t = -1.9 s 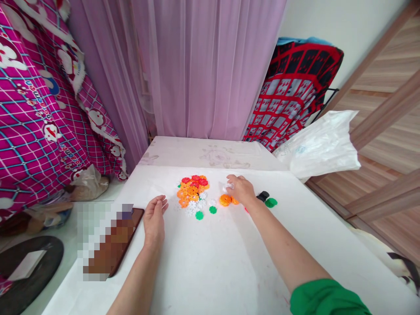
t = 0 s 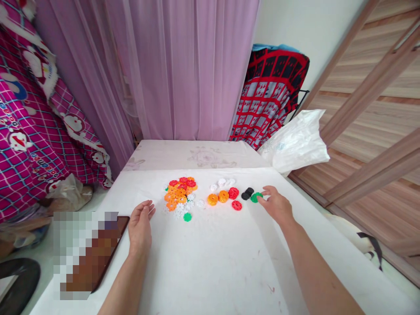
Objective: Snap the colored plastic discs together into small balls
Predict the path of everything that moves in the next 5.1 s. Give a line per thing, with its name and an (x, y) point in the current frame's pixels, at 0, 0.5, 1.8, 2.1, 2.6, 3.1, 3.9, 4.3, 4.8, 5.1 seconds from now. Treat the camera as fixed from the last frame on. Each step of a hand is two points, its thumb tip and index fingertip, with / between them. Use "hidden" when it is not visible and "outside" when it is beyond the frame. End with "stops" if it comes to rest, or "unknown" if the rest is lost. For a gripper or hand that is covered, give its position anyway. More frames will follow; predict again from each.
small green plastic disc: (188, 217) (188, 217) (240, 199) (261, 195) (257, 196) hidden hidden hidden hidden hidden
small white plastic disc: (190, 198) (190, 198) (190, 198) (190, 198) (190, 198) (190, 198) (191, 197) (217, 182) (215, 183) hidden
right hand: (259, 196)/(263, 189) (260, 196)/(262, 189) (240, 202)/(241, 199) (262, 197)/(264, 195) (260, 196)/(261, 193) (210, 200)/(205, 200) (193, 199)/(190, 192) (217, 187)/(214, 179) (217, 188)/(213, 179) (218, 184)/(215, 178)

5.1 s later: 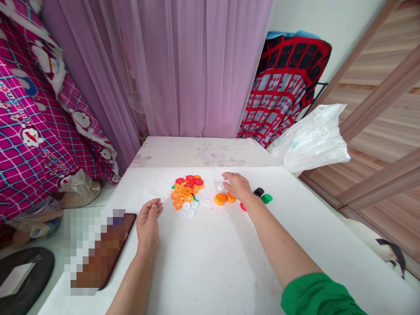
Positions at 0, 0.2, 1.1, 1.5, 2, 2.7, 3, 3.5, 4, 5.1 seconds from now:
small white plastic disc: (207, 203) (207, 203) (227, 179) (224, 181) hidden hidden hidden hidden hidden hidden
small white plastic disc: hidden hidden (200, 197) (200, 197) (200, 197) (200, 195) (222, 181) (222, 182) (220, 185) hidden
right hand: (226, 183)/(222, 177) (217, 194)/(213, 192) (225, 183)/(223, 174) (224, 186)/(221, 178) (220, 187)/(215, 184) (202, 198)/(199, 192) (222, 185)/(219, 179) (224, 186)/(219, 180) (225, 185)/(216, 184) (203, 202)/(199, 193)

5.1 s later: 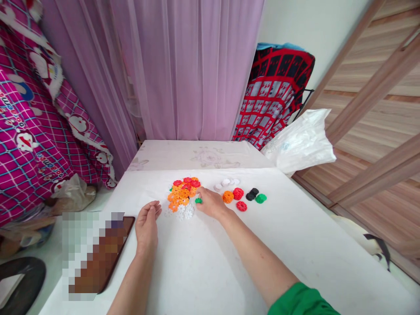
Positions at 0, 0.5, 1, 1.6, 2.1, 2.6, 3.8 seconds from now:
small green plastic disc: (199, 201) (266, 192) (262, 197) hidden hidden hidden hidden
left hand: (154, 205)/(155, 204) (154, 205)/(155, 205) (154, 206)/(155, 205) (160, 203)/(160, 199) (192, 201)/(190, 190) (186, 226)/(191, 213) (177, 207)/(178, 197)
right hand: (200, 203)/(197, 194) (265, 194)/(268, 186) (262, 199)/(263, 189) (245, 203)/(241, 202) (217, 221)/(212, 222) (216, 222)/(210, 223) (199, 216)/(194, 210)

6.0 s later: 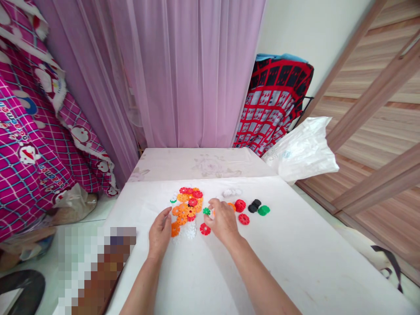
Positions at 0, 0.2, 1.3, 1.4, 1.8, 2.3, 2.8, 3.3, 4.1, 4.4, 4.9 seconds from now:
small green plastic disc: (207, 211) (257, 203) (265, 210) hidden hidden hidden hidden hidden hidden hidden hidden
small white plastic disc: (173, 198) (173, 198) (173, 198) (173, 198) (172, 200) (156, 209) hidden hidden hidden hidden hidden
small black plastic disc: hidden hidden hidden hidden hidden (193, 209) (193, 210) (193, 210) (238, 198) (256, 206) (257, 203)
left hand: (169, 216)/(171, 209) (169, 215)/(171, 210) (164, 211)/(164, 205) (165, 208)/(163, 202) (176, 201)/(172, 199) (159, 207)/(162, 213) stops
right hand: (210, 214)/(209, 204) (256, 205)/(259, 198) (247, 221)/(244, 222) (239, 226)/(235, 228) (236, 226)/(233, 228) (227, 225)/(224, 226) (188, 223)/(183, 220) (197, 213)/(192, 209) (238, 203)/(236, 198) (259, 209)/(255, 206) (263, 208)/(256, 203)

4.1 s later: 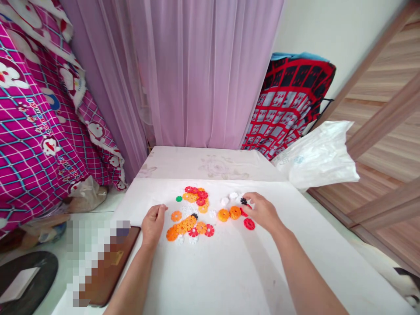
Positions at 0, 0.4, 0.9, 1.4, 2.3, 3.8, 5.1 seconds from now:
small black plastic disc: (244, 201) (263, 211) (264, 208) (264, 208) hidden hidden hidden
small black plastic disc: (194, 216) (194, 216) (194, 216) (194, 216) (196, 217) (260, 211) hidden
right hand: (244, 206)/(242, 201) (266, 215)/(262, 211) (271, 214)/(263, 208) (272, 216)/(267, 220) (202, 219)/(194, 218) (262, 212)/(261, 211) (178, 202)/(180, 198)

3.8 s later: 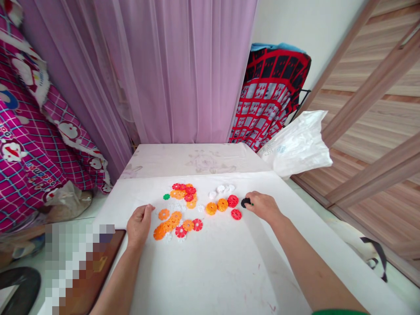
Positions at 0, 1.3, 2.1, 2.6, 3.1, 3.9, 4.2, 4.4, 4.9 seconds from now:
small green plastic disc: (166, 197) (164, 198) (260, 202) (258, 203) (258, 206) hidden hidden hidden hidden
red plastic disc: (197, 225) (197, 225) (197, 225) (197, 225) (197, 225) (199, 226) (198, 228) (199, 230) (221, 221)
pile of colored plastic discs: (177, 213) (177, 213) (177, 213) (177, 213) (179, 214) (181, 204) stops
left hand: (150, 206)/(154, 210) (147, 206)/(152, 210) (147, 206)/(150, 208) (147, 205)/(150, 209) (163, 224)/(157, 212) (170, 216)/(165, 207) (165, 224)/(162, 213) stops
right hand: (248, 202)/(247, 202) (166, 201)/(168, 196) (262, 204)/(262, 202) (260, 204)/(260, 203) (217, 232)/(211, 233) (199, 229)/(201, 224) (196, 235)/(200, 226) (199, 233)/(202, 229) (226, 220)/(224, 219)

